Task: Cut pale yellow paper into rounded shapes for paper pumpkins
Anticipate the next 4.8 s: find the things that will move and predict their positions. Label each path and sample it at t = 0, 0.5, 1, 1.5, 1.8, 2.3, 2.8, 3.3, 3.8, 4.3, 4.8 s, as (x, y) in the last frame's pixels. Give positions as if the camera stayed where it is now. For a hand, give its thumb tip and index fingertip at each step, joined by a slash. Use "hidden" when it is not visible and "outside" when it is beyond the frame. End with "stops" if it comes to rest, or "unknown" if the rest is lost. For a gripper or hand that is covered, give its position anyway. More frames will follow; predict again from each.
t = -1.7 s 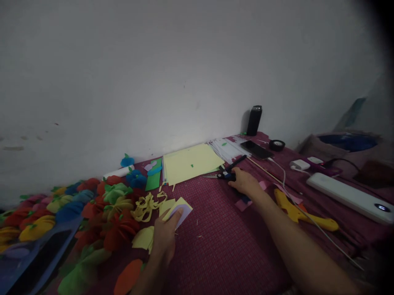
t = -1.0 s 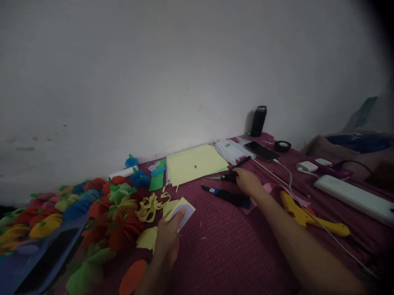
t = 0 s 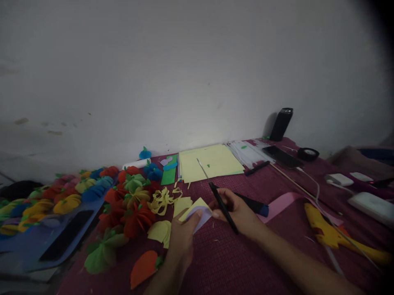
black-handled scissors: (217, 196) (216, 198) (221, 197) (211, 224) (211, 224) (210, 223) (210, 224) (210, 224) (214, 222) stops
pale yellow paper with lilac template: (198, 214) (203, 216) (190, 209) (175, 204) (176, 205) (177, 205) (177, 205) (176, 204) (177, 205) (177, 205) (180, 207)
left hand: (202, 211)/(203, 209) (208, 215)/(209, 211) (195, 207)/(196, 205) (178, 201)/(176, 197) (180, 201)/(178, 196) (182, 202)/(179, 195) (182, 202)/(178, 196) (180, 202)/(181, 199) (181, 202)/(180, 198) (182, 203)/(181, 200) (186, 205)/(184, 199)
right hand: (212, 213)/(213, 196) (212, 214)/(213, 198) (219, 212)/(212, 198) (216, 243)/(202, 223) (215, 241)/(202, 222) (213, 240)/(202, 224) (210, 238)/(201, 225) (210, 238)/(200, 225) (214, 238)/(204, 223) (217, 241)/(205, 223) (217, 238)/(204, 222)

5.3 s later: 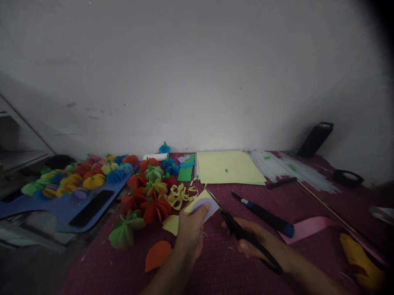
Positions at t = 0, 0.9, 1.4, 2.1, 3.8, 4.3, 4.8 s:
black-handled scissors: (235, 228) (241, 227) (247, 229) (255, 232) (268, 224) (242, 223) (237, 222)
pale yellow paper with lilac template: (204, 205) (205, 208) (207, 210) (211, 213) (216, 223) (229, 236) (230, 238)
left hand: (210, 204)/(209, 199) (212, 206)/(210, 203) (213, 208)/(213, 204) (217, 214)/(218, 211) (224, 225)/(224, 227) (238, 239)/(235, 242) (239, 242)/(242, 244)
right hand: (239, 246)/(225, 226) (247, 246)/(232, 229) (254, 247)/(239, 237) (264, 255)/(239, 232) (271, 242)/(253, 221) (241, 240)/(235, 218) (242, 240)/(232, 221)

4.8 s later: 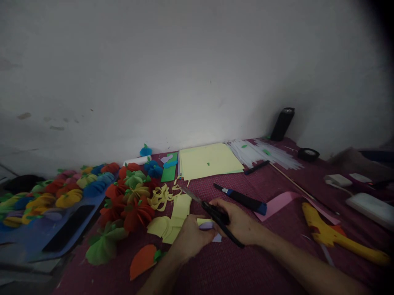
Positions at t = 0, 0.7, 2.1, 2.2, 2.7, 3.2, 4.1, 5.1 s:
black-handled scissors: (214, 213) (221, 202) (215, 225) (214, 224) (213, 222) (214, 222) (217, 220) (221, 221)
pale yellow paper with lilac template: (209, 229) (204, 211) (181, 204) (183, 205) (186, 206) (186, 207) (186, 209) (188, 211)
left hand: (217, 231)/(220, 232) (210, 211)/(210, 208) (184, 199)/(181, 198) (187, 200)/(185, 199) (190, 201)/(189, 201) (190, 201)/(189, 201) (190, 202)/(189, 202) (192, 205)/(192, 204)
right hand: (219, 229)/(210, 213) (214, 215)/(215, 198) (219, 239)/(210, 234) (217, 238)/(208, 232) (213, 235)/(214, 241) (213, 236)/(215, 238) (217, 237)/(211, 229) (222, 238)/(215, 229)

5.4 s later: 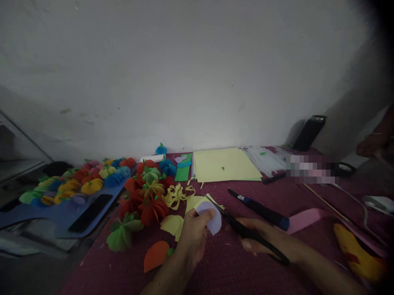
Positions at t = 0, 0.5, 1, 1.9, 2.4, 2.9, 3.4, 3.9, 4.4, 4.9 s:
black-handled scissors: (239, 227) (241, 228) (241, 227) (241, 228) (248, 229) (256, 230) (271, 224) (244, 213) (241, 214) (243, 210)
pale yellow paper with lilac template: (209, 215) (210, 217) (211, 217) (210, 217) (212, 219) (215, 223) (207, 216) (218, 223) (229, 233) (229, 225)
left hand: (215, 211)/(214, 209) (218, 213)/(217, 211) (218, 213)/(217, 212) (218, 213)/(216, 212) (220, 216)/(219, 215) (222, 222)/(222, 222) (214, 214)/(214, 213) (225, 222)/(225, 222) (240, 232)/(239, 235) (239, 228)/(237, 221)
right hand: (243, 246)/(235, 240) (241, 244)/(232, 236) (243, 246)/(234, 237) (242, 246)/(232, 238) (247, 244)/(246, 242) (257, 247)/(252, 244) (277, 243)/(263, 234) (235, 229)/(235, 208) (233, 229)/(233, 209) (235, 225)/(235, 206)

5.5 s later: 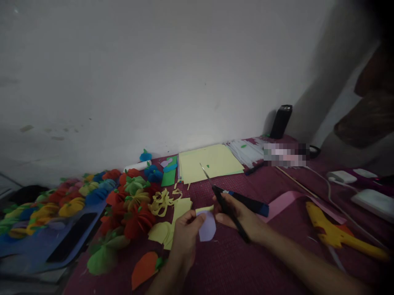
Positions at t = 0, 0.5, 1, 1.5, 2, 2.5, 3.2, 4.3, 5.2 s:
black-handled scissors: (224, 204) (229, 224) (226, 228) (226, 228) (225, 227) (226, 226) (233, 224) (243, 224) (226, 202)
pale yellow paper with lilac template: (206, 224) (181, 212) (188, 218) (195, 225) (196, 225) (195, 225) (198, 229) (203, 235) (193, 218)
left hand: (205, 213)/(204, 219) (180, 204)/(180, 206) (188, 209)/(187, 212) (197, 215)/(195, 219) (198, 215)/(195, 219) (196, 215)/(194, 219) (201, 218)/(198, 222) (207, 225)/(208, 223) (190, 208)/(190, 212)
right hand: (219, 218)/(215, 200) (237, 238)/(225, 231) (235, 241)/(222, 238) (233, 242)/(219, 236) (231, 241)/(219, 236) (231, 240)/(223, 235) (238, 241)/(239, 240) (251, 242)/(245, 236) (223, 220)/(224, 209)

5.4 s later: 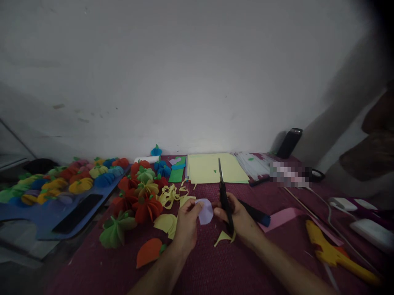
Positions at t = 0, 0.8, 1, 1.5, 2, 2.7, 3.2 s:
black-handled scissors: (224, 198) (221, 204) (224, 206) (223, 194) (233, 186) (230, 223) (232, 227)
pale yellow paper with lilac template: (204, 211) (213, 220) (215, 220) (211, 211) (209, 212) (204, 209) (211, 215)
left hand: (203, 203)/(203, 205) (216, 217)/(216, 217) (216, 216)/(214, 220) (210, 209)/(210, 209) (217, 221)/(216, 213) (207, 211)/(206, 213) (214, 216)/(213, 218)
right hand: (216, 211)/(219, 198) (217, 225)/(217, 205) (219, 223)/(219, 206) (216, 211)/(218, 195) (224, 200)/(225, 190) (240, 232)/(237, 226) (213, 210)/(211, 212)

